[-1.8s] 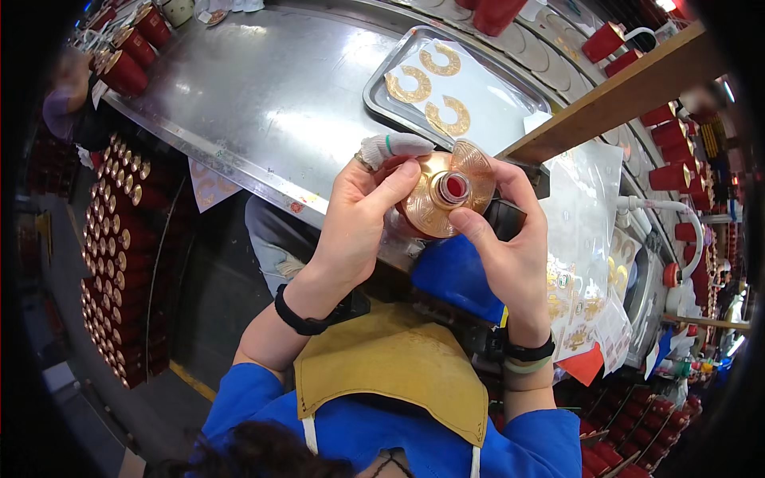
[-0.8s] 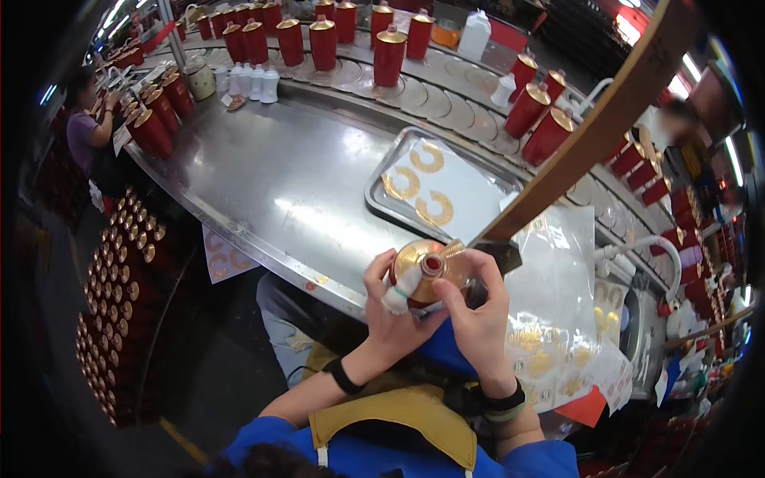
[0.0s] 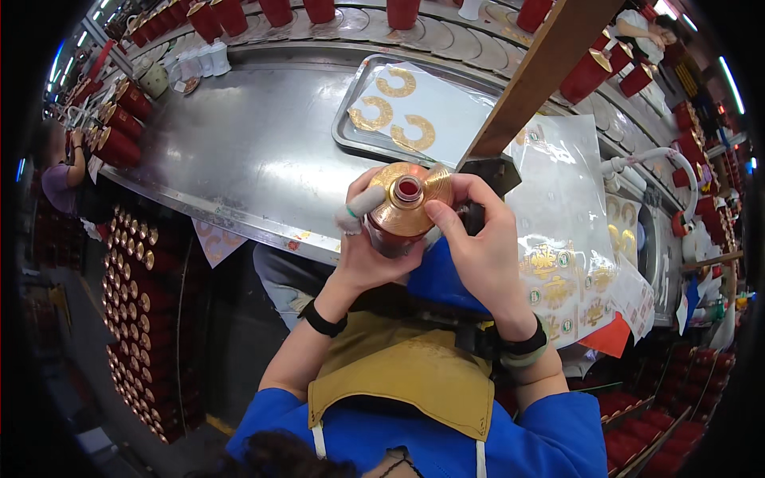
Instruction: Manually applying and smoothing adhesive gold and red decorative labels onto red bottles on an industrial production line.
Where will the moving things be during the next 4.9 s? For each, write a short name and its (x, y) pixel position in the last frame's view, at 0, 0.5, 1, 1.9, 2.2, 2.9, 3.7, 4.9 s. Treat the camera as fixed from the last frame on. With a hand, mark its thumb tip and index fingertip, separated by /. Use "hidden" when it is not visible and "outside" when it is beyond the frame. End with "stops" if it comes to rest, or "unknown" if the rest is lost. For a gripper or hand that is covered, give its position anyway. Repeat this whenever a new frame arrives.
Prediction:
red bottle with gold shoulder: (402, 212) (404, 202) (411, 204) (412, 204) (410, 206) (411, 205) (417, 213) (420, 202)
gold C-shaped decal: (409, 197) (409, 192) (415, 194) (412, 200) (412, 202) (413, 200) (420, 204) (426, 192)
dark rubber scraper: (471, 216) (472, 215) (475, 215) (472, 216) (473, 216) (476, 215) (449, 230) (439, 217)
left hand: (426, 245)/(395, 185) (438, 218)/(378, 170) (434, 225)/(392, 172) (400, 207)/(395, 165) (410, 218)/(395, 162) (425, 212)/(397, 162) (447, 244)/(413, 183) (452, 232)/(404, 169)
right hand: (430, 205)/(437, 184) (427, 202)/(438, 177) (431, 207)/(449, 165) (431, 205)/(432, 170) (428, 211)/(430, 173) (433, 211)/(432, 173) (453, 267)/(436, 252) (465, 228)/(439, 218)

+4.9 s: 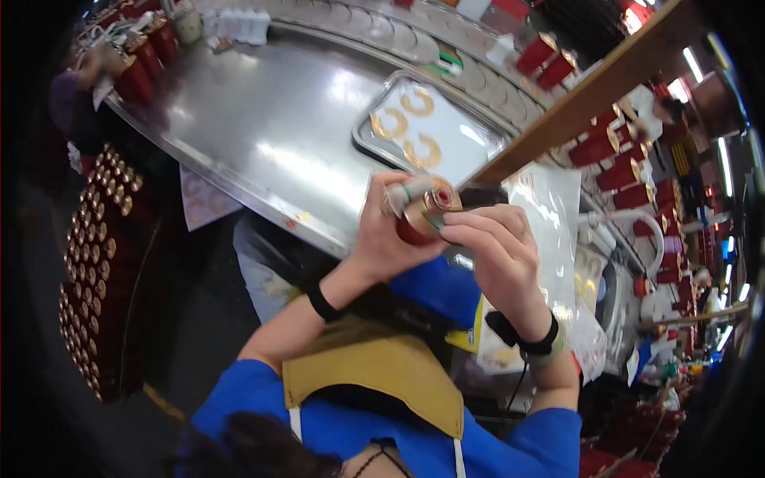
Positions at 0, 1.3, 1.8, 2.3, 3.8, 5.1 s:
dark rubber scraper: (449, 222) (450, 234) hidden hidden (436, 252) (472, 236)
left hand: (445, 245)/(421, 181) (436, 247)/(422, 206) (447, 243)/(420, 194) (448, 245)/(425, 195) (432, 247)/(414, 191) (449, 248)/(425, 189)
right hand: (466, 237)/(453, 221) (475, 248)/(461, 233) (453, 279)/(435, 267) (450, 288)/(431, 286) (456, 275)/(443, 266) (471, 231)/(477, 213)

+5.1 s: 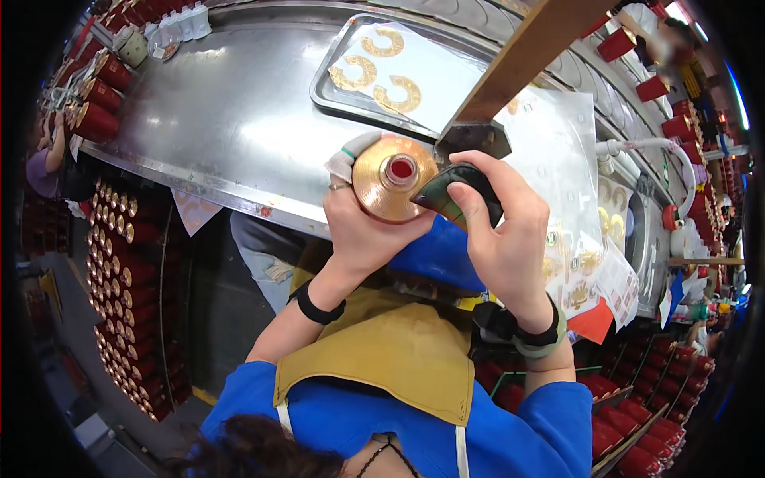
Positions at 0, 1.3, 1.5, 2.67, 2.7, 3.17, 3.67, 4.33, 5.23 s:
red bottle with gold shoulder: (394, 182) (400, 189) (399, 191) (381, 167) (384, 164) (465, 226) (447, 207) (447, 210) (453, 213)
gold C-shaped decal: (396, 178) (408, 184) (409, 180) (378, 132) (380, 128) (483, 158) (469, 145) (467, 146) (474, 149)
dark rubber scraper: (458, 194) (403, 232) (421, 230) (503, 225) (515, 223) (501, 223) (588, 240) (631, 249) (604, 226)
left hand: (435, 209)/(388, 142) (422, 225)/(406, 147) (419, 226)/(411, 151) (409, 188)/(369, 117) (407, 182)/(367, 112) (484, 180)/(479, 179) (463, 180)/(439, 145) (457, 216)/(434, 157) (459, 221)/(437, 156)
right hand: (456, 187)/(460, 163) (437, 230)/(401, 219) (445, 281)/(422, 273) (475, 242)/(489, 198) (476, 245)/(494, 198) (482, 216)/(492, 186) (549, 220)/(543, 217) (622, 256)/(627, 247) (602, 203)/(596, 208)

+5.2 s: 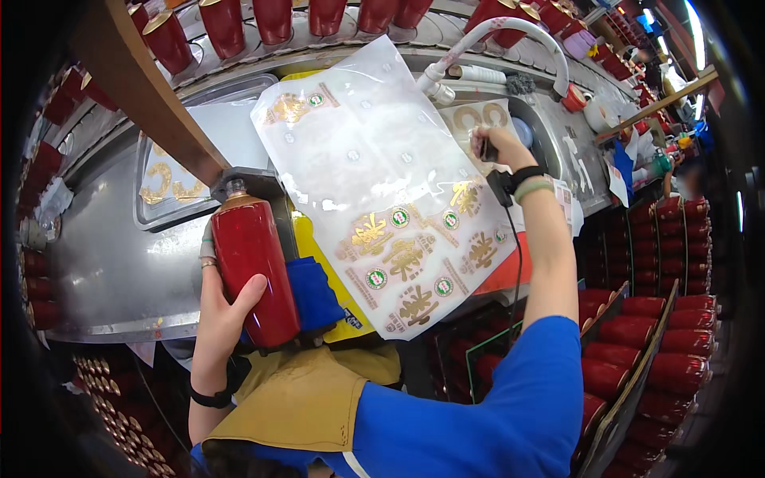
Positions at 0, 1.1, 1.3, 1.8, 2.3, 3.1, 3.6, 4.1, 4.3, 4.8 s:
dark rubber scraper: (488, 148) (429, 176) (379, 235) (308, 198) (301, 232) (300, 236) (299, 238) (298, 218) stops
large gold character decal: (464, 198) (333, 197) (247, 308) (242, 275) (240, 276) (242, 271) (235, 274) (236, 278) stops
left hand: (256, 278)/(219, 227) (262, 267)/(230, 222) (254, 258)/(227, 222) (274, 301)/(236, 242) (271, 307)/(238, 247) (277, 311)/(233, 250) unknown
right hand: (471, 128)/(468, 136) (398, 162)/(389, 153) (327, 235)/(311, 222) (266, 208)/(274, 184) (255, 235)/(273, 200) (256, 241)/(274, 202) (254, 243)/(272, 204) (245, 228)/(271, 189) stops

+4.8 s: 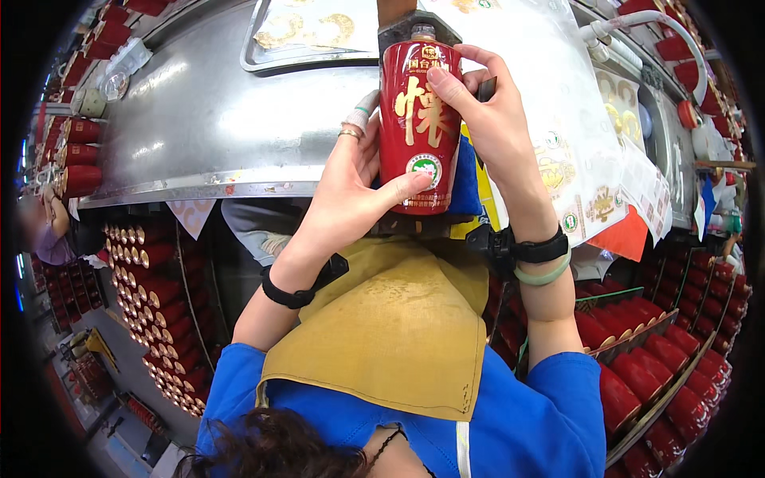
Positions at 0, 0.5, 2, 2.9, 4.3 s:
dark rubber scraper: (485, 90) (489, 60) (477, 179) (400, 103) (402, 241)
large gold character decal: (423, 117) (425, 119) (428, 112) (416, 133) (444, 116)
left hand: (432, 177)/(383, 95) (432, 184)/(379, 100) (394, 175)/(382, 129) (400, 201)/(378, 131) (397, 199)/(380, 136)
right hand: (427, 76)/(454, 55) (483, 78)/(477, 51) (490, 163)/(494, 148) (426, 122)/(406, 114) (440, 252)/(415, 236)

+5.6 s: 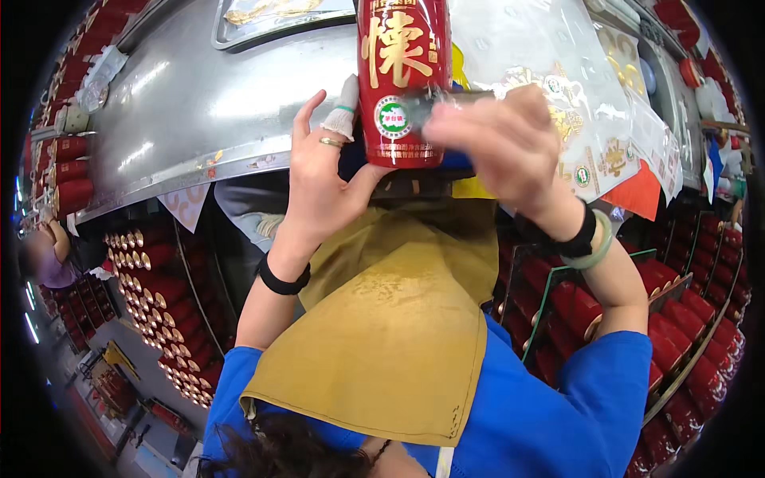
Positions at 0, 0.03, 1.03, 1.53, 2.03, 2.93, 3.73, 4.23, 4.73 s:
dark rubber scraper: (433, 108) (419, 145) (422, 33) (398, 22) (557, 29) hidden hidden (555, 25) (489, 18)
large gold character decal: (398, 57) (399, 55) (399, 76) hidden hidden hidden hidden hidden hidden
small square gold decal: hidden hidden hidden hidden hidden hidden hidden (487, 28) (407, 46)
left hand: (381, 161)/(362, 112) (383, 161)/(365, 111) (383, 162)/(354, 102) (408, 159)/(343, 86) (414, 162)/(372, 69) (396, 165)/(358, 75) (403, 164)/(360, 62) (413, 166)/(349, 65) (421, 90)/(383, 56)
right hand: (464, 148)/(434, 147) (458, 162)/(425, 164) (440, 25)/(425, 7) (440, 39)/(419, 33) (507, 21)/(527, 12) (657, 131)/(657, 126) (610, 62)/(607, 63) (500, 19)/outside (431, 11)/(444, 3)

